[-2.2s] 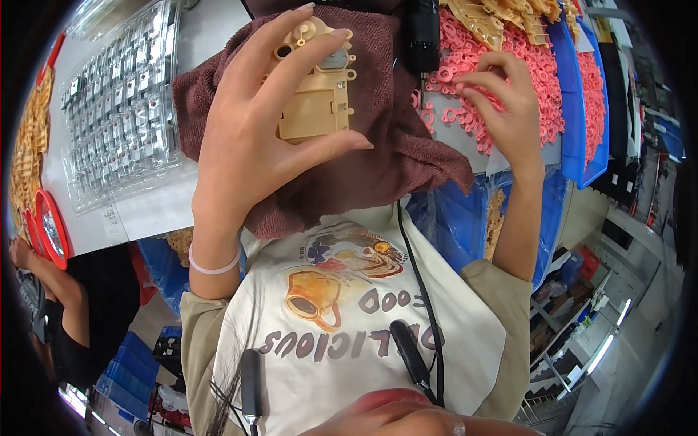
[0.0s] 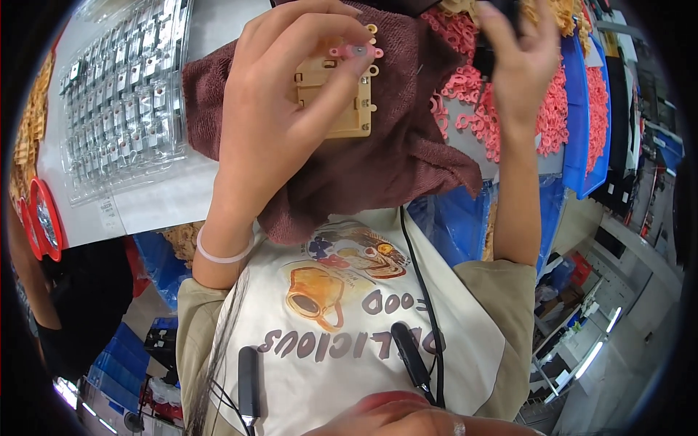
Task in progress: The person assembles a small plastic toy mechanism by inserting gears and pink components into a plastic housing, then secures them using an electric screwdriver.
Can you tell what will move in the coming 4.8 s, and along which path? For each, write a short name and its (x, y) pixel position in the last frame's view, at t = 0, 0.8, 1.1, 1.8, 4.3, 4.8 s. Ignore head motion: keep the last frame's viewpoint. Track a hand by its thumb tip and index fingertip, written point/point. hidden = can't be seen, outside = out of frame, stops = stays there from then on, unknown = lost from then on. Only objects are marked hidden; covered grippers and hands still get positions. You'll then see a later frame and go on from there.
black electric screwdriver: (496, 33) outside outside outside (514, 44) hidden
beige plastic housing: (333, 87) (360, 84) (356, 49) (359, 85) hidden (351, 86)
left hand: (355, 61)/(358, 36) (362, 77)/(371, 44) (370, 77)/(374, 43) (369, 73)/(371, 44) unknown

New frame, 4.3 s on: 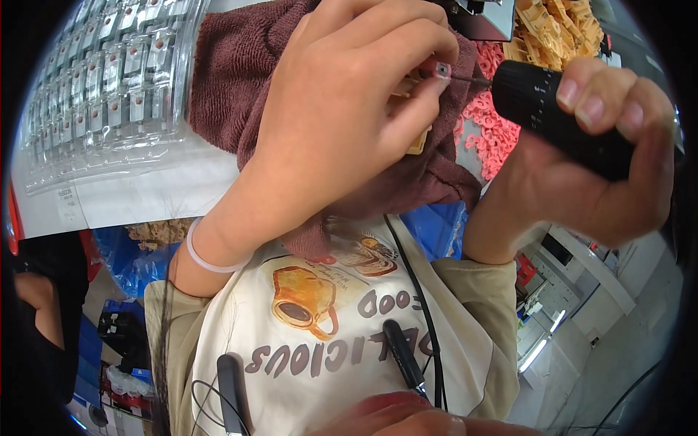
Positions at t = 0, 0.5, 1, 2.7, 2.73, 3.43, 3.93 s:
black electric screwdriver: (573, 120) (625, 61) (583, 15) (596, 98) (596, 98) (606, 125) (626, 135)
beige plastic housing: hidden (410, 99) (412, 104) (415, 99) (415, 98) (414, 98) (377, 83)
pink plastic bracket: hidden (441, 73) (441, 74) (442, 76) (441, 75) (436, 72) (424, 66)
right hand: (662, 166)/(635, 132) (663, 112)/(650, 88) unknown

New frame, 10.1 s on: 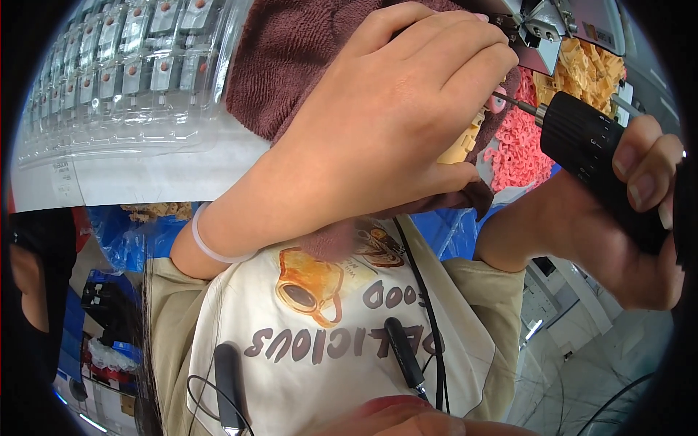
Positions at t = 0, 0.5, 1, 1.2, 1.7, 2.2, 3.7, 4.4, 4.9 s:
black electric screwdriver: hidden hidden (600, 239) (594, 242) (588, 249) (584, 242) (571, 265) (572, 265) (580, 263)
beige plastic housing: (467, 129) (471, 124) (443, 97) (119, 99) (176, 158) (158, 230) hidden hidden hidden
pink plastic bracket: (496, 100) (499, 100) (508, 63) hidden hidden hidden hidden hidden hidden
left hand: (483, 101)/(530, 46) (484, 108)/(554, 72) (486, 169)/outside unknown

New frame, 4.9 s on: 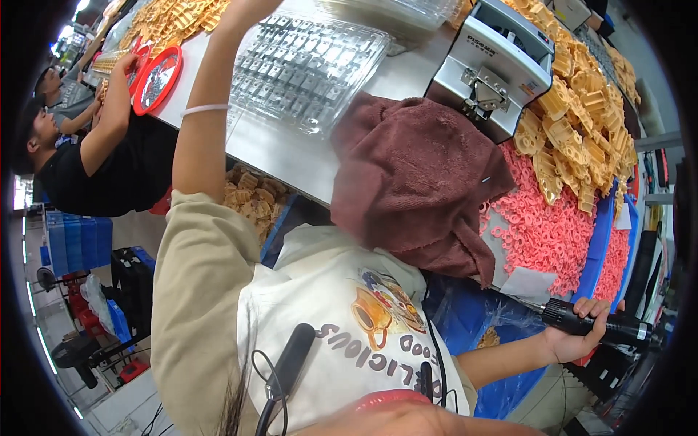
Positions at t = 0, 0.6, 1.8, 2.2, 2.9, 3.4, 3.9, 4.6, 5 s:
black electric screwdriver: (598, 325) (597, 251) (513, 176) stops
beige plastic housing: hidden hidden (608, 126) (499, 175) (432, 190) (446, 188) (446, 190) (437, 174) (438, 167)
small gray motor: hidden hidden (350, 120) (374, 131) (379, 129) (465, 163) (463, 172) (450, 168) (454, 158)
left hand: outside (294, 27)/(292, 16) (357, 140)/(358, 113) (365, 128)/(380, 115) (378, 132)/(389, 112) (455, 167)/(469, 146) (453, 174)/(464, 164) (421, 213)/(467, 160) (426, 208)/(468, 148)
right hand: (605, 313)/(620, 296) (592, 238)/(608, 216) (595, 127)/(606, 128) (505, 172)/(517, 140) (450, 202)/(444, 183) (505, 226)/(501, 191) (532, 245)/(531, 214) (525, 206)/(529, 199) (541, 208)/(543, 199)

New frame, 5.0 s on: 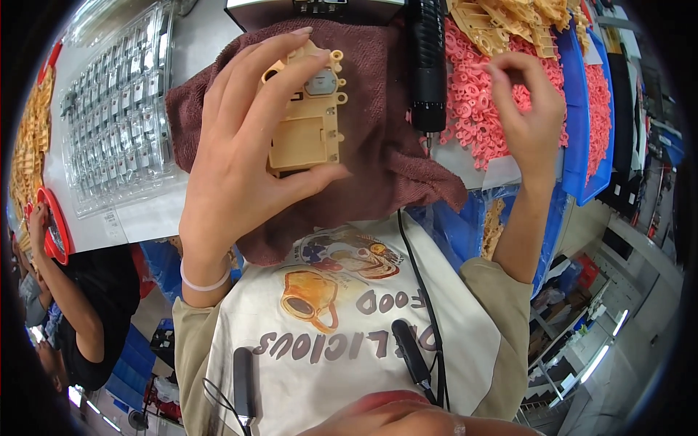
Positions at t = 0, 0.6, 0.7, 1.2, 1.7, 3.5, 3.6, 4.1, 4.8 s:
black electric screwdriver: (428, 60) (428, 60) (428, 60) (428, 60) (428, 60) outside outside outside outside
beige plastic housing: (305, 111) (308, 120) (312, 121) (317, 119) (318, 123) (327, 113) stops
small gray motor: (321, 82) (324, 88) (326, 90) (328, 89) (329, 93) (345, 98) (346, 97) (345, 95) (343, 88)
pink plastic bracket: (486, 68) (318, 77) (326, 85) (326, 83) (337, 89) (345, 97) (346, 96) (345, 94) (342, 87)
left hand: (327, 165)/(329, 59) (334, 169)/(309, 44) (334, 169)/(312, 49) (334, 168)/(315, 50) (328, 164)/(317, 50) (333, 111)/(333, 87) (332, 112)/(334, 88) (335, 110)/(337, 85) (334, 102)/(334, 75)
right hand: (492, 75)/(489, 64) (344, 80)/(326, 68) (350, 95)/(329, 86) (357, 89)/(331, 72) (346, 106)/(340, 78) unknown

